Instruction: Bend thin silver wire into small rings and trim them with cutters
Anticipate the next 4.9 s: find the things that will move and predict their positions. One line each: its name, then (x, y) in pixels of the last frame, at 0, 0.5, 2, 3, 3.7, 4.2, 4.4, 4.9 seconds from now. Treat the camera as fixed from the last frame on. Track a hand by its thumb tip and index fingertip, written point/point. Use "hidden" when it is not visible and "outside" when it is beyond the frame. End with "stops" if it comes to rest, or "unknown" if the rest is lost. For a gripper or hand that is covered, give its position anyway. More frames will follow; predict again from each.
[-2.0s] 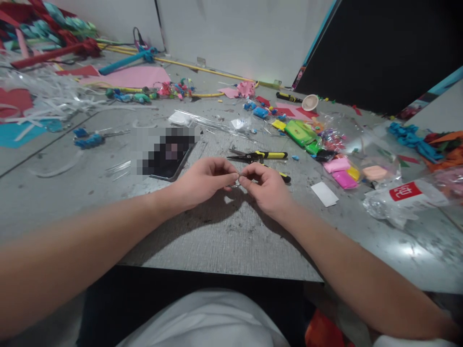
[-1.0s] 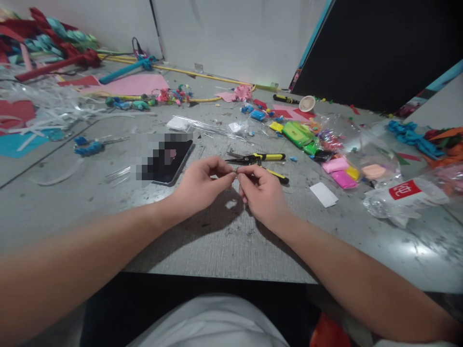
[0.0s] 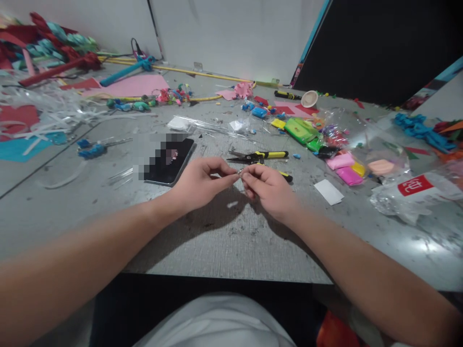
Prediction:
small silver wire ring piece: (239, 173) (237, 176) (236, 188) (237, 182) (231, 183) stops
left hand: (241, 177)/(234, 180) (241, 178)/(240, 174) (242, 180)/(240, 182) (238, 181)/(237, 183) (236, 186)/(237, 187) (237, 184)/(238, 186) (239, 183)/(240, 185) (238, 186)/(241, 190)
right hand: (239, 172)/(242, 181) (240, 180)/(241, 183) (238, 187)/(245, 183) (239, 184)/(240, 184) (243, 189)/(247, 195) (245, 186)/(248, 193) (245, 186)/(247, 193) (243, 182)/(253, 189)

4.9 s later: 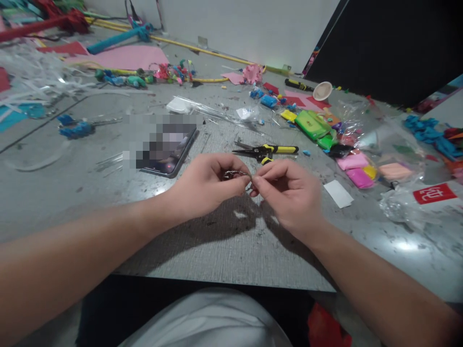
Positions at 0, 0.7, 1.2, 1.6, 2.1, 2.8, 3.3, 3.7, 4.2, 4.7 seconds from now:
small silver wire ring piece: (241, 178) (244, 181) (236, 185) (240, 182) (242, 183) (239, 188) (239, 191) stops
left hand: (247, 182)/(249, 187) (241, 171)/(234, 169) (233, 164)/(227, 169) (237, 182)/(230, 187) (241, 177)/(239, 183) (189, 142)/(168, 121) (194, 140)/(169, 124) (155, 151)/(152, 122) (160, 157)/(160, 129) unknown
right hand: (254, 178)/(265, 187) (253, 173)/(263, 178) (246, 180)/(250, 184) (244, 177)/(246, 179) (247, 173)/(250, 175) (244, 178)/(246, 180) stops

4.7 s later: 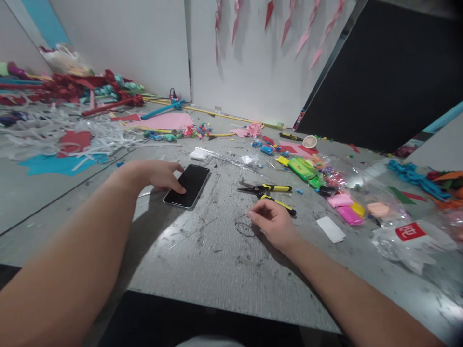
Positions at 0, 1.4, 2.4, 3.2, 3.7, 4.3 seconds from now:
small silver wire ring piece: (245, 226) (247, 213) (247, 211) (244, 216) stops
right hand: (249, 213)/(253, 215) (252, 205)/(254, 207) (252, 208)/(252, 212) (246, 217)/(244, 218) (246, 221)/(249, 223) (249, 219)/(249, 224)

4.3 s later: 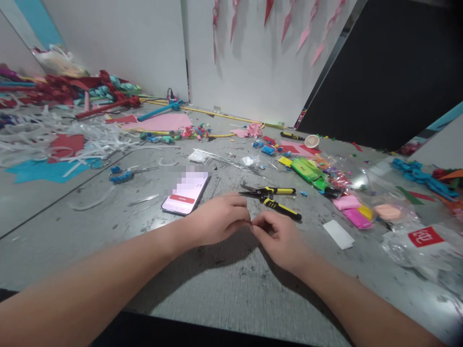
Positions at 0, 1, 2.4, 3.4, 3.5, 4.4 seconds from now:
small silver wire ring piece: (250, 224) (248, 220) (253, 220) (253, 219) (253, 219) (256, 216)
left hand: (248, 221)/(246, 227) (253, 224)/(252, 227) (256, 209)/(248, 211) (256, 219)/(244, 219) stops
right hand: (253, 226)/(253, 232) (251, 221)/(253, 221) (259, 225)/(257, 224) (250, 227)/(252, 230) (251, 228)/(253, 227) (257, 220)/(264, 216)

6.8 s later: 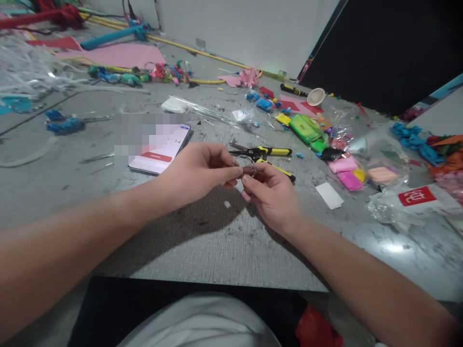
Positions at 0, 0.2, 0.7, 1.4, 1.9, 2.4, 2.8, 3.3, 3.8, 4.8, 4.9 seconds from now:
small silver wire ring piece: (247, 171) (243, 162) (242, 163) (234, 170) (231, 172) (228, 166) (230, 173) (232, 176) (233, 174) (238, 172) (238, 173)
left hand: (247, 172)/(235, 175) (244, 166)/(235, 169) (247, 170)/(237, 173) (240, 178)/(231, 176) (236, 181)/(235, 184) (238, 174)/(233, 180) (241, 180)/(235, 189) (241, 185)/(237, 191) (239, 183)/(233, 192) (240, 177)/(231, 186) (240, 178)/(230, 186)
right hand: (241, 177)/(244, 172) (240, 179)/(244, 170) (245, 176)/(248, 183) (242, 182)/(247, 185) (240, 182)/(245, 185) (247, 177)/(244, 176) (241, 182)/(245, 186) (235, 185)/(247, 185) (238, 183)/(247, 184) (241, 170)/(248, 177) (241, 173)/(249, 177)

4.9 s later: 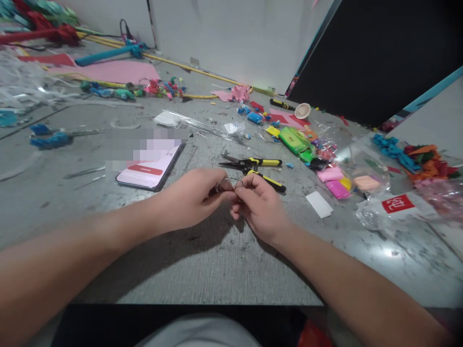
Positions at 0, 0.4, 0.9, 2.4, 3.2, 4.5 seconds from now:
small silver wire ring piece: (230, 186) (230, 192) (223, 183) (226, 192) (227, 186) (213, 189)
left hand: (232, 192)/(223, 199) (230, 196)/(219, 200) (230, 197)/(225, 194) (231, 207)/(223, 202) (236, 193)/(228, 199) (231, 171)/(226, 187)
right hand: (233, 186)/(241, 190) (231, 192)/(244, 193) (231, 193)/(234, 189) (228, 210)/(231, 208) (237, 194)/(243, 199) (236, 199)/(240, 170)

